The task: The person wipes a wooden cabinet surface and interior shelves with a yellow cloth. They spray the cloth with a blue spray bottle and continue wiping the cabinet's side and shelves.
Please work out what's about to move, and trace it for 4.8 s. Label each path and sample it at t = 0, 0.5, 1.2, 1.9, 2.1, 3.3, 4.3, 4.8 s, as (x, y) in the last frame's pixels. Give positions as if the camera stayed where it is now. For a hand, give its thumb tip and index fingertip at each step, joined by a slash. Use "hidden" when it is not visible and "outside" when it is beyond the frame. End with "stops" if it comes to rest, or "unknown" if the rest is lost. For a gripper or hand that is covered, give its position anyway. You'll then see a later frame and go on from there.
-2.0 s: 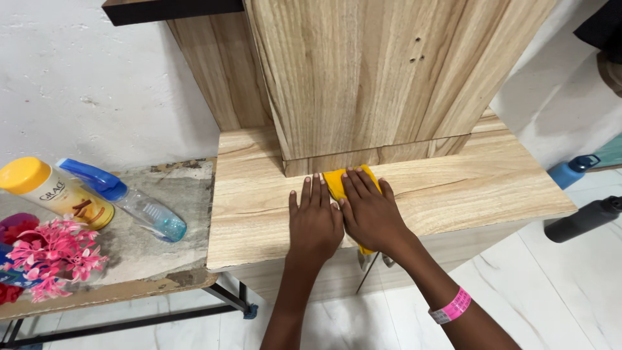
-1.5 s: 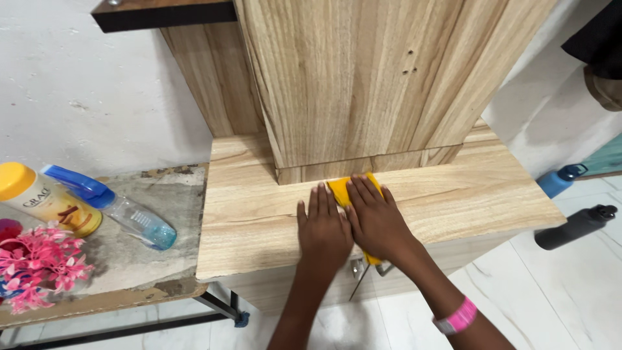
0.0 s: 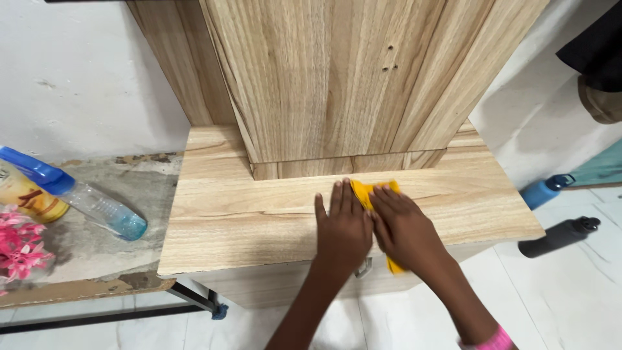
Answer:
yellow cloth: (385, 219) (388, 214) (391, 203) (419, 212) (422, 217) (442, 217) (476, 218) (471, 213)
left hand: (368, 212)/(354, 191) (373, 208)/(359, 187) (387, 211)/(374, 189) (401, 211)/(385, 188) (406, 219)/(388, 191) (421, 208)/(396, 185) (459, 220)/(440, 194) (464, 212)/(440, 192)
right hand: (375, 217)/(375, 196) (379, 212)/(374, 187) (390, 194)/(387, 179) (416, 218)/(410, 188) (418, 212)/(411, 186) (438, 207)/(432, 179) (475, 211)/(465, 189) (476, 210)/(465, 188)

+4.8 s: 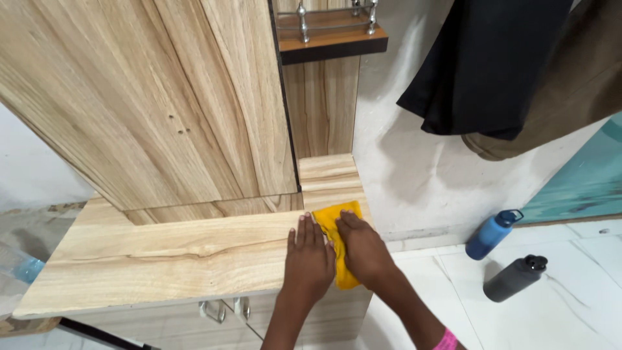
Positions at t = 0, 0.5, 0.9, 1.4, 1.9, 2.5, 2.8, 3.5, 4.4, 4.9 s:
yellow cloth: (343, 243) (351, 226) (353, 199) (340, 172) (336, 176) (320, 179) (324, 178) (328, 178) (342, 190) (348, 223)
left hand: (330, 243)/(314, 223) (339, 228)/(325, 208) (345, 205)/(328, 186) (341, 200)/(326, 181) (342, 212)/(325, 194) (347, 220)/(324, 206) (348, 216)/(335, 215) (342, 210)/(325, 196) (339, 205)/(335, 193) (352, 247)/(347, 223)
right hand: (346, 240)/(339, 219) (347, 220)/(352, 200) (349, 196)/(353, 178) (336, 172)/(339, 156) (330, 177)/(334, 160) (310, 176)/(311, 162) (318, 181)/(314, 169) (326, 171)/(327, 161) (339, 193)/(344, 173) (345, 239)/(347, 208)

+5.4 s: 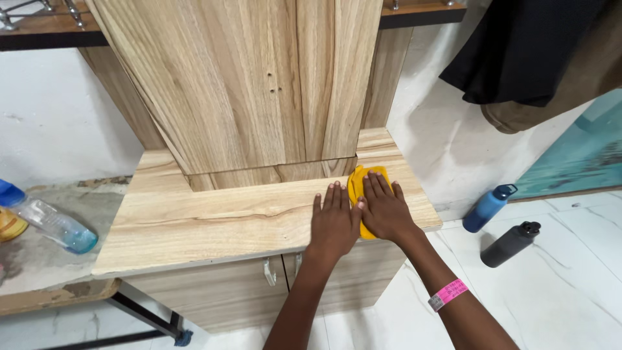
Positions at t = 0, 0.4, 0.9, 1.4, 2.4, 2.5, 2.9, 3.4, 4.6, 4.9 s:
yellow cloth: (370, 199) (358, 202) (335, 204) (308, 209) (200, 226) (183, 228) (141, 232) (91, 267) outside outside
left hand: (359, 205)/(343, 187) (338, 208)/(329, 189) (319, 211)/(311, 189) (290, 212)/(282, 193) (178, 232)/(172, 215) (155, 236)/(150, 215) (115, 241)/(112, 227) (46, 257)/(98, 240) outside outside
right hand: (362, 201)/(368, 178) (348, 203)/(356, 179) (328, 210)/(336, 185) (299, 210)/(309, 186) (185, 230)/(201, 201) (168, 229)/(184, 199) (120, 237)/(142, 208) (49, 307)/(76, 236) outside outside/(23, 177)

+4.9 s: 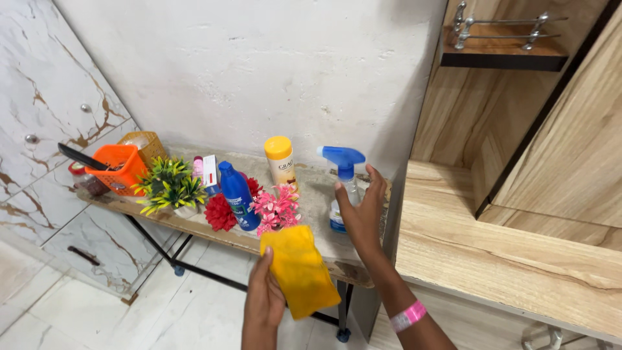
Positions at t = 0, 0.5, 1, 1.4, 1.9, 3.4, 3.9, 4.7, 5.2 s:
yellow cloth: (298, 269) (314, 291) (311, 288) (316, 255) (332, 223) (347, 211) (350, 214) (395, 250) (366, 231)
clear spray bottle with blue trigger head: (344, 192) (324, 201) (348, 200) (351, 184) (399, 237) (416, 272) (416, 274) (415, 323) (400, 301)
left hand: (267, 248)/(281, 239) (300, 283)/(307, 269) (299, 278)/(306, 269) (293, 248)/(304, 232) (323, 215)/(316, 195) (317, 201)/(350, 181) (327, 202)/(352, 180) (421, 281)/(395, 205) (391, 252)/(393, 234)
right hand: (340, 186)/(366, 166) (310, 206)/(332, 167) (328, 198)/(348, 182) (338, 171)/(361, 152) (382, 215)/(374, 176) (373, 241)/(379, 232) (384, 242)/(389, 233) (442, 291)/(399, 237) (406, 274)/(396, 253)

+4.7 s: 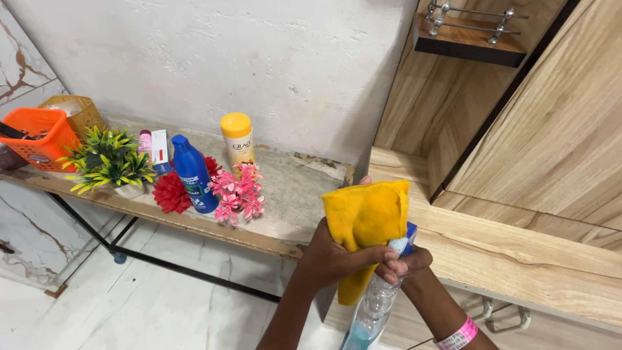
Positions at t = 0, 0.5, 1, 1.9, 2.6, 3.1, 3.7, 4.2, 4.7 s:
yellow cloth: (365, 226) (337, 209) (320, 204) (292, 226) (281, 201) (299, 209) (309, 212) stops
clear spray bottle with blue trigger head: (378, 296) (365, 277) (351, 247) (331, 257) (324, 278) (345, 284) (405, 279) (368, 269) (379, 271)
left hand: (389, 254)/(367, 183) (361, 229)/(363, 211) (338, 221)/(341, 198) (302, 243)/(305, 212) (248, 190)/(280, 159) (275, 195)/(308, 171) (284, 193)/(322, 176) (278, 186)/(321, 168) (279, 187)/(320, 172)
right hand: (404, 265)/(366, 216) (372, 251)/(363, 232) (339, 237)/(335, 230) (315, 251)/(317, 236) (306, 267)/(307, 257) (320, 260)/(326, 257) (351, 269)/(342, 261) (335, 249)/(336, 242) (335, 242)/(346, 249)

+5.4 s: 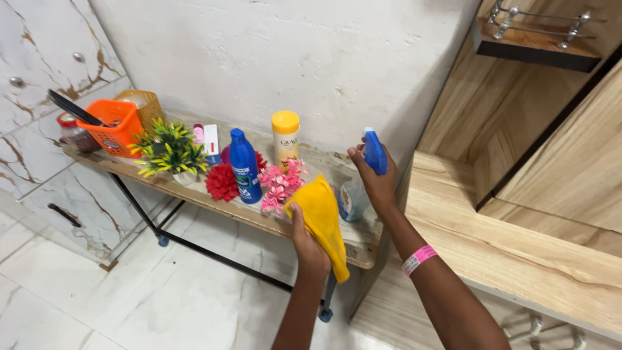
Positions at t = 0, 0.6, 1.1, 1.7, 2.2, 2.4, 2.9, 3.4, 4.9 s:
yellow cloth: (320, 219) (330, 225) (355, 237) (459, 193) (466, 137) (478, 122) (481, 95) (489, 90) (502, 97)
left hand: (291, 206)/(313, 188) (312, 211)/(328, 195) (330, 228)/(351, 212) (452, 175)/(457, 170) (465, 126)/(467, 128) (483, 130)/(468, 133) (482, 105)/(469, 102) (453, 104)/(467, 72) (440, 130)/(457, 85)
right hand: (349, 152)/(361, 143) (340, 171)/(362, 160) (382, 184)/(394, 170) (464, 204)/(473, 176) (470, 182)/(465, 154) (469, 168)/(481, 134) (450, 123)/(453, 121) (472, 115)/(491, 87) (473, 78)/(477, 66)

